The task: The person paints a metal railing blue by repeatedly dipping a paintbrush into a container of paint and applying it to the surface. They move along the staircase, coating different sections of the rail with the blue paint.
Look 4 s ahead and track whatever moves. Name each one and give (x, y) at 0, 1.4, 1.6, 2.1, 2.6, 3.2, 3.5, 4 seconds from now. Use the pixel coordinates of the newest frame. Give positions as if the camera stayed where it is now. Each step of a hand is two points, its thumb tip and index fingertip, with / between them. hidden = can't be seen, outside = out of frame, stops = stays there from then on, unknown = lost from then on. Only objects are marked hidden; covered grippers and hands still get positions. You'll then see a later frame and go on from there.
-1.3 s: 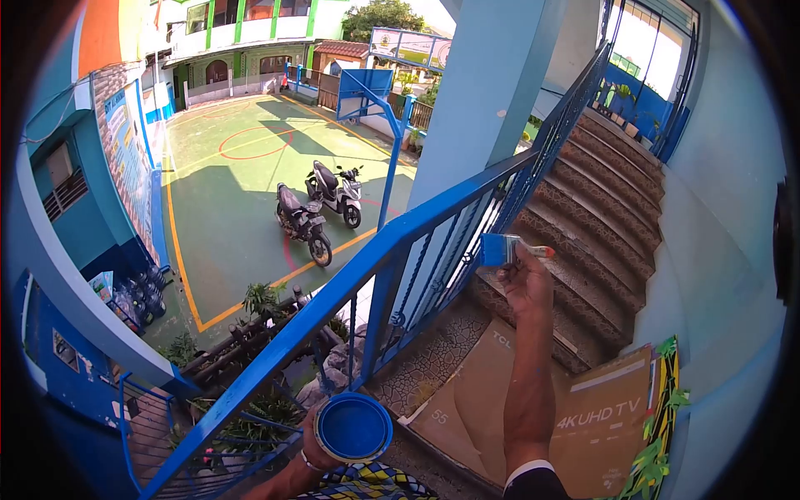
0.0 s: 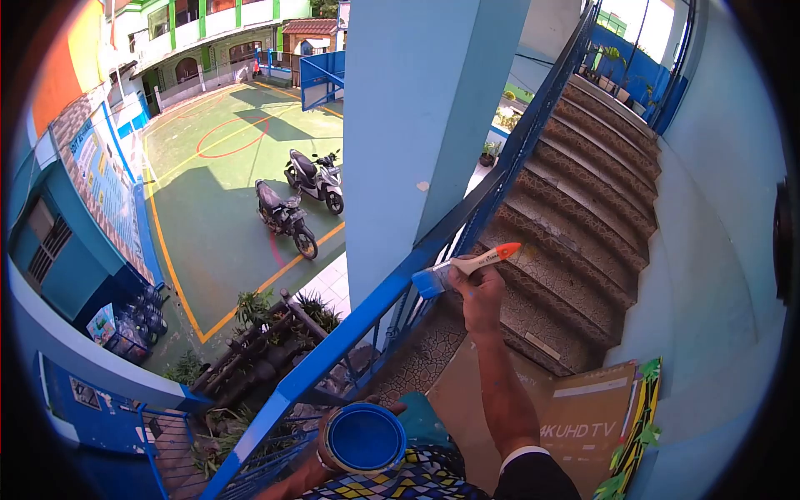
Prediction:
open can of blue paint: (365, 437) (452, 283) (456, 276) (482, 276) (488, 277) (475, 294) stops
paintbrush with orange-tipped handle: (465, 265) (500, 278) (502, 290) (545, 181) (513, 154) (508, 149) (506, 148) (501, 158)
left hand: (326, 403)/(366, 398) (416, 264)/(448, 258) (418, 261)/(445, 255) (449, 248)/(470, 238) (456, 265)/(471, 245) (434, 290)/(455, 262) (432, 281)/(455, 253) (428, 284)/(452, 257)
right hand: (451, 269)/(455, 262) (493, 279)/(492, 278) (496, 288)/(496, 290) (535, 182)/(536, 179) (510, 156)/(509, 151) (504, 150)/(504, 149) (502, 150)/(504, 148) (496, 157)/(497, 155)

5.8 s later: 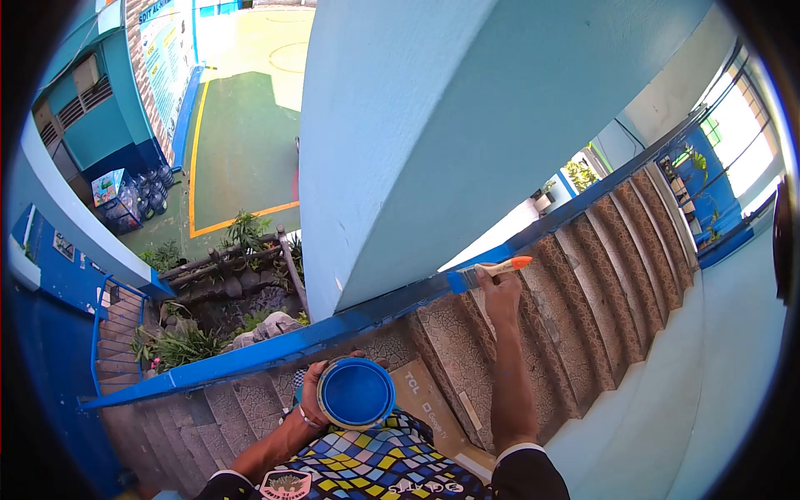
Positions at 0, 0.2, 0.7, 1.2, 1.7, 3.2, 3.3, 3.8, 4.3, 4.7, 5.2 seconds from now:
open can of blue paint: (356, 392) (355, 392) (359, 394) (363, 391) (371, 388) (417, 366) (418, 367) (410, 363) (394, 366) (377, 374) (368, 376)
paintbrush with orange-tipped handle: (489, 271) (499, 262) (487, 270) (486, 274) (488, 268) (494, 357) (503, 356) (492, 349) (503, 302) (502, 264) (464, 299)
left hand: (322, 358)/(360, 352) (321, 357)/(362, 355) (328, 362)/(367, 361) (334, 356)/(370, 358) (346, 354)/(374, 359) (384, 338)/(415, 343) (384, 338)/(415, 344) (377, 335)/(409, 339) (360, 338)/(392, 342) (346, 344)/(375, 348) (355, 353)/(375, 351)
right hand: (475, 270)/(479, 267) (494, 256)/(494, 257) (480, 266)/(482, 264) (480, 269)/(482, 265) (485, 268)/(488, 262) (479, 359)/(487, 348) (487, 358)/(495, 347) (479, 352)/(483, 341) (494, 303)/(499, 294) (487, 266)/(494, 260) (449, 300)/(453, 290)

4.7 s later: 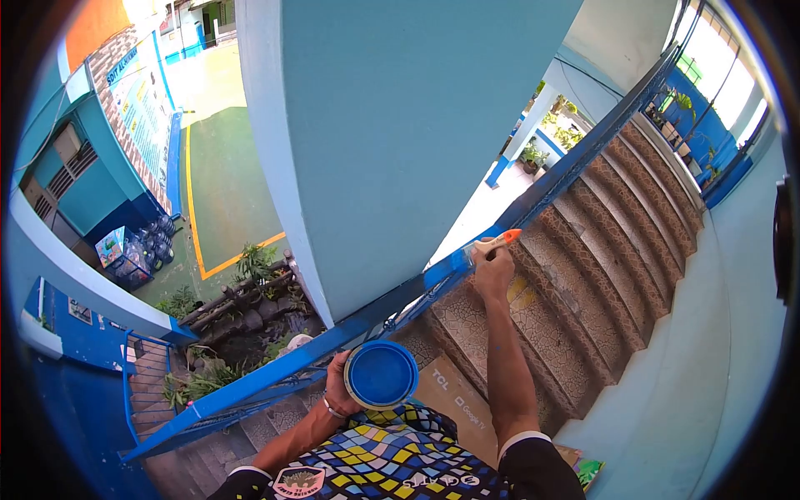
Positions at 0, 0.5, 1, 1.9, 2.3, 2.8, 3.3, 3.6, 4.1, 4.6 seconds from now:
open can of blue paint: (381, 375) (372, 379) hidden hidden (378, 384) (376, 383) (375, 383) (379, 380) (385, 386) (355, 392)
paintbrush with orange-tipped handle: (489, 245) (453, 287) (484, 248) (481, 249) (499, 245) (483, 260) (495, 259) (507, 252) (489, 242) (450, 281)
right hand: (474, 251)/(480, 242) (438, 291)/(441, 280) (473, 248)/(477, 245) (473, 252)/(478, 244) (490, 241)/(498, 241) (477, 251)/(484, 249) (488, 254)/(494, 252) (500, 250)/(507, 245) (488, 243)/(489, 233) (446, 281)/(446, 270)

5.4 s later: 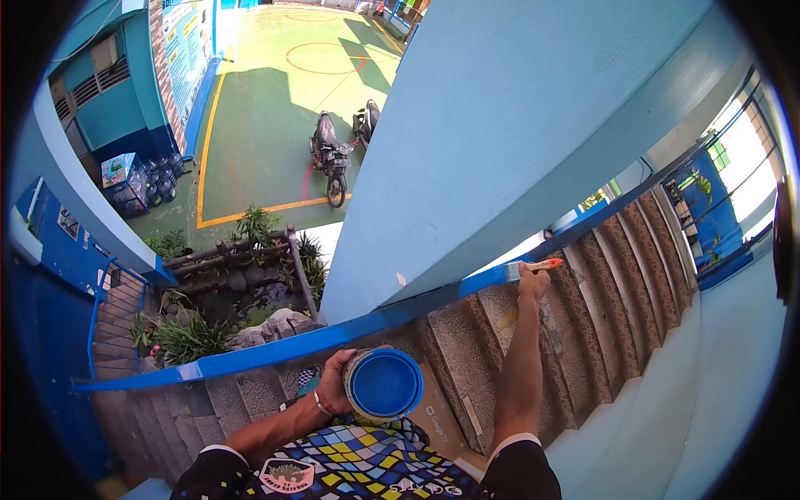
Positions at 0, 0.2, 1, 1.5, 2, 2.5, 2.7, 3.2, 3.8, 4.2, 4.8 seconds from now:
open can of blue paint: (384, 384) (382, 384) (375, 385) (358, 390) (350, 395) (347, 396) (343, 397) (342, 397) (350, 393) (353, 394) (362, 388)
paintbrush with orange-tipped handle: (525, 269) (544, 257) (464, 302) (445, 310) (424, 319) (473, 291) (483, 287) (504, 279) (426, 329) (458, 330) (369, 380)
right hand: (521, 263)/(527, 264) (536, 256)/(542, 254) (462, 303)/(467, 291) (442, 307)/(449, 298) (422, 319)/(428, 307) (469, 287)/(473, 285) (476, 282)/(482, 282) (498, 275)/(506, 279) (423, 328)/(428, 319) (459, 327)/(462, 319) (358, 387)/(370, 371)

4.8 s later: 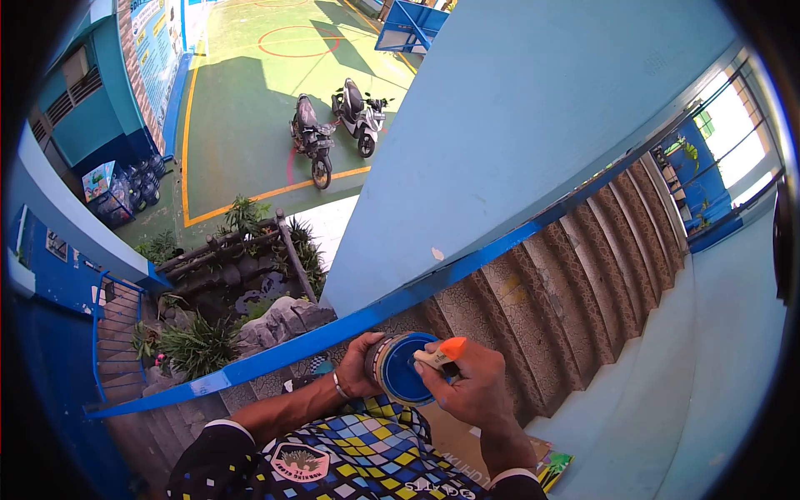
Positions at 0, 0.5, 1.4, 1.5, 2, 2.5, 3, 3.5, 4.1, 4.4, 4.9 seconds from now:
open can of blue paint: (408, 367) (415, 364) (383, 379) (382, 379) (384, 376) (378, 378) (372, 375) (374, 375) (373, 376) (369, 377) (362, 377)
paintbrush with orange-tipped handle: (435, 357) (498, 345) (455, 298) (455, 293) (486, 275) (437, 314) (463, 279) (482, 268) (500, 256) (512, 250) (469, 285)
left hand: (377, 333)/(411, 336) (381, 329)/(417, 334) (350, 345)/(388, 344) (349, 345)/(387, 344) (352, 341)/(390, 341) (343, 337)/(383, 336) (339, 334)/(381, 331) (340, 335)/(379, 331) (337, 339)/(377, 333) (335, 335)/(375, 332) (329, 331)/(373, 329)
right hand: (425, 367)/(435, 348) (480, 347)/(492, 336) (441, 300)/(451, 287) (439, 295)/(449, 283) (472, 275)/(480, 266) (417, 315)/(427, 305) (452, 281)/(457, 271) (473, 266)/(477, 260) (488, 257)/(493, 253) (502, 252)/(510, 251) (465, 280)/(471, 274)

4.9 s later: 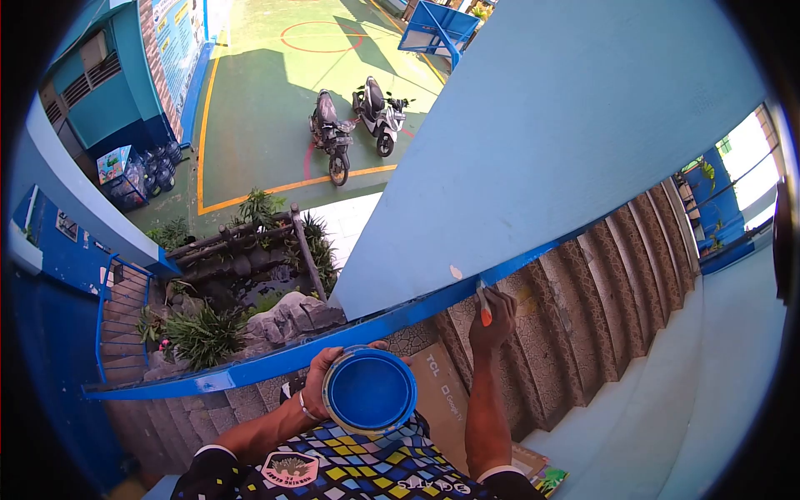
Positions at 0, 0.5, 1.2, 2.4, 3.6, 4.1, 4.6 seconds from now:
open can of blue paint: (369, 391) (336, 387) (316, 386) (294, 386) stops
paintbrush with orange-tipped handle: (484, 302) (423, 337) (384, 355) (434, 340) (393, 354) (389, 353) (436, 323)
left hand: (338, 342)/(383, 344) (306, 340)/(352, 339) (290, 339)/(332, 333) (269, 349)/(312, 332) (265, 344)/(306, 331) (265, 345)/(303, 330) (259, 348)/(304, 330)
right hand: (480, 297)/(486, 292) (423, 327)/(427, 322) (381, 348)/(387, 339) (409, 342)/(423, 334) (385, 351)/(389, 345) (385, 345)/(388, 338) (418, 320)/(428, 313)

